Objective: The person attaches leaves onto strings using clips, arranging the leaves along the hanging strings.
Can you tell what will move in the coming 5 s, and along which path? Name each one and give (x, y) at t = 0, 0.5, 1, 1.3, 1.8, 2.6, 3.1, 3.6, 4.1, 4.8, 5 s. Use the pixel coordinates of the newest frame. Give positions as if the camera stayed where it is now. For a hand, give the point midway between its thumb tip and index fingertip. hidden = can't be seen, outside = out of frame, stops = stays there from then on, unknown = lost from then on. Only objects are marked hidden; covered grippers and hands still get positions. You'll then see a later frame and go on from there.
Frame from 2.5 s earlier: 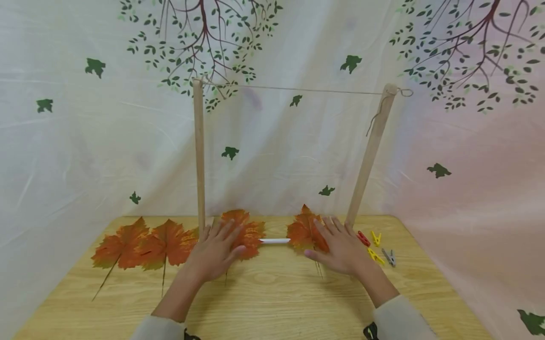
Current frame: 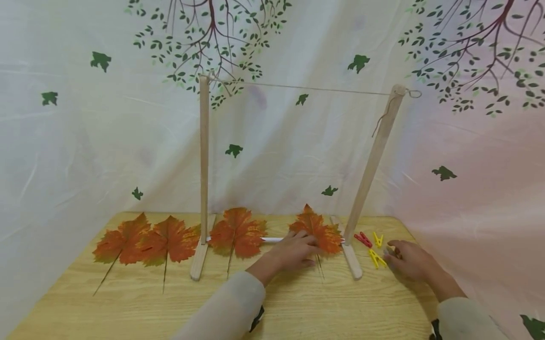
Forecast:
orange maple leaf: (316, 230) (315, 231) (315, 231) (315, 232) (323, 230) (331, 222) (334, 212) (338, 196) (344, 188) (348, 176) (349, 174)
gray clothespin: (391, 250) (391, 251) (397, 248) (399, 242) (402, 223) (409, 186) (417, 159) (436, 99) (431, 61) (386, 68) (380, 72)
left hand: (321, 259) (324, 263) (327, 261) (328, 258) (331, 244) (337, 209) (339, 182) (346, 160) (350, 145) (357, 130) (357, 128)
right hand: (385, 251) (385, 251) (390, 245) (394, 240) (398, 223) (405, 189) (414, 160) (432, 99) (427, 55) (384, 58) (379, 62)

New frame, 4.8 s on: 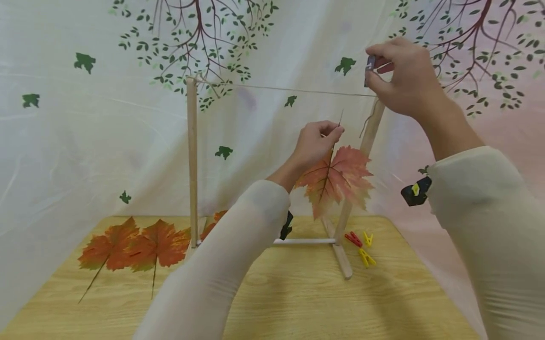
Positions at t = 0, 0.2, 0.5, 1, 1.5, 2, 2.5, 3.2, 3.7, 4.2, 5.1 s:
orange maple leaf: (336, 177) (337, 175) (334, 170) (336, 170) (338, 169) (344, 167) (354, 166) (352, 168) (352, 163) stops
gray clothespin: (370, 71) (365, 75) (362, 82) (364, 83) (369, 78) (365, 84) (363, 86) (366, 85) (363, 90) stops
left hand: (344, 131) (344, 129) (341, 126) (344, 127) (347, 126) (351, 123) (362, 121) (360, 122) (360, 115) stops
right hand: (368, 61) (364, 65) (362, 71) (366, 75) (370, 69) (365, 75) (365, 77) (367, 75) (364, 80) stops

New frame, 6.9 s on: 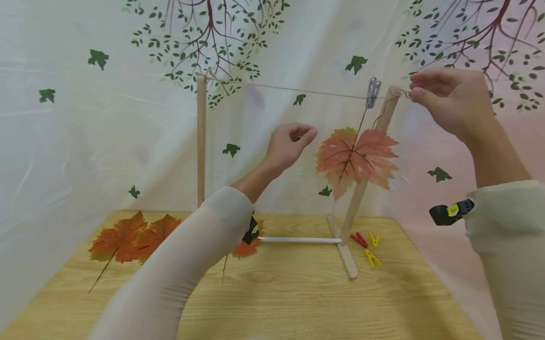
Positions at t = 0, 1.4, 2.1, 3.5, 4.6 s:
orange maple leaf: (244, 243) (244, 243) (244, 243) (238, 229) (240, 230)
yellow clothespin: (375, 241) (375, 241) (375, 241) (373, 236) (383, 227)
left hand: (317, 133) (243, 224) (230, 251) (234, 266) (242, 247)
right hand: (411, 86) (401, 193) (376, 228) (372, 238) (382, 228)

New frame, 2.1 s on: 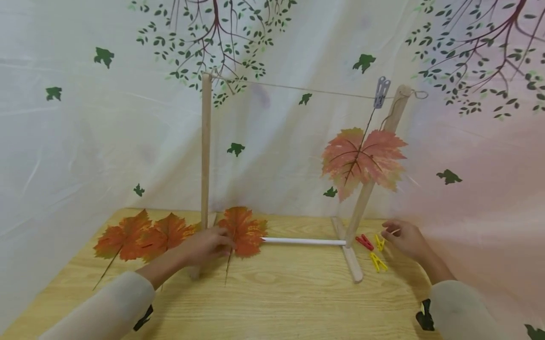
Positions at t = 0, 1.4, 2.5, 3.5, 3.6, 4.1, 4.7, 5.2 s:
orange maple leaf: (241, 231) (243, 231) (245, 232) (257, 221) (258, 220) (262, 218) (278, 204) (294, 193)
yellow clothespin: (380, 243) (380, 239) (390, 230) (379, 223) (376, 222) (358, 219) (349, 193) (354, 160)
left hand: (234, 251) (238, 266) (245, 248) (254, 211) (255, 208) (265, 195) (284, 175) (303, 159)
right hand: (382, 230) (377, 240) (388, 230) (377, 223) (373, 222) (356, 218) (347, 188) (350, 154)

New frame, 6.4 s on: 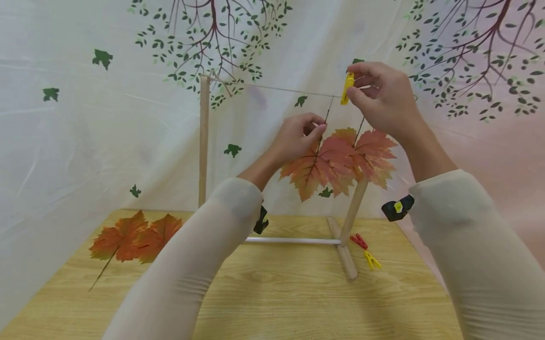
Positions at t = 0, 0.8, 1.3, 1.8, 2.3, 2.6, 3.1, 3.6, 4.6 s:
orange maple leaf: (318, 166) (322, 164) (322, 163) (323, 162) (327, 160) (328, 160) (331, 161) (331, 161) (321, 162)
yellow clothespin: (347, 89) (345, 82) (347, 83) (343, 87) (338, 91) (337, 94) stops
left hand: (327, 128) (330, 128) (331, 129) (331, 128) (333, 123) (334, 120) (335, 120) (335, 122) (315, 125)
right hand: (349, 79) (346, 71) (349, 73) (345, 76) (340, 81) (339, 83) (339, 82) (338, 83) (348, 74)

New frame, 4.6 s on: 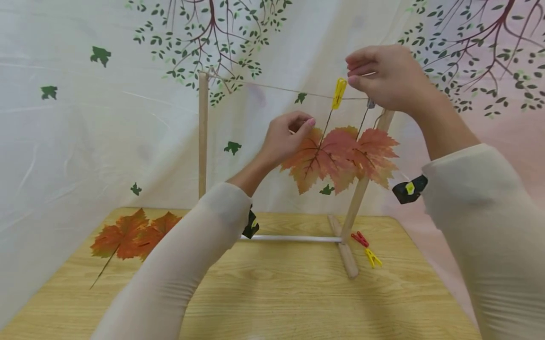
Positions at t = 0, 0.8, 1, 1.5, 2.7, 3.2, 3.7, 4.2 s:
orange maple leaf: (159, 230) (159, 230) (159, 230) (159, 230) (159, 230) (159, 230) (174, 228) (175, 225)
left hand: (315, 122) (281, 144) (271, 154) (244, 180) (179, 235) (165, 259) (167, 268) (170, 271)
right hand: (349, 69) (411, 78) (426, 95) (419, 151) (372, 224) (360, 232) (355, 235) (354, 234)

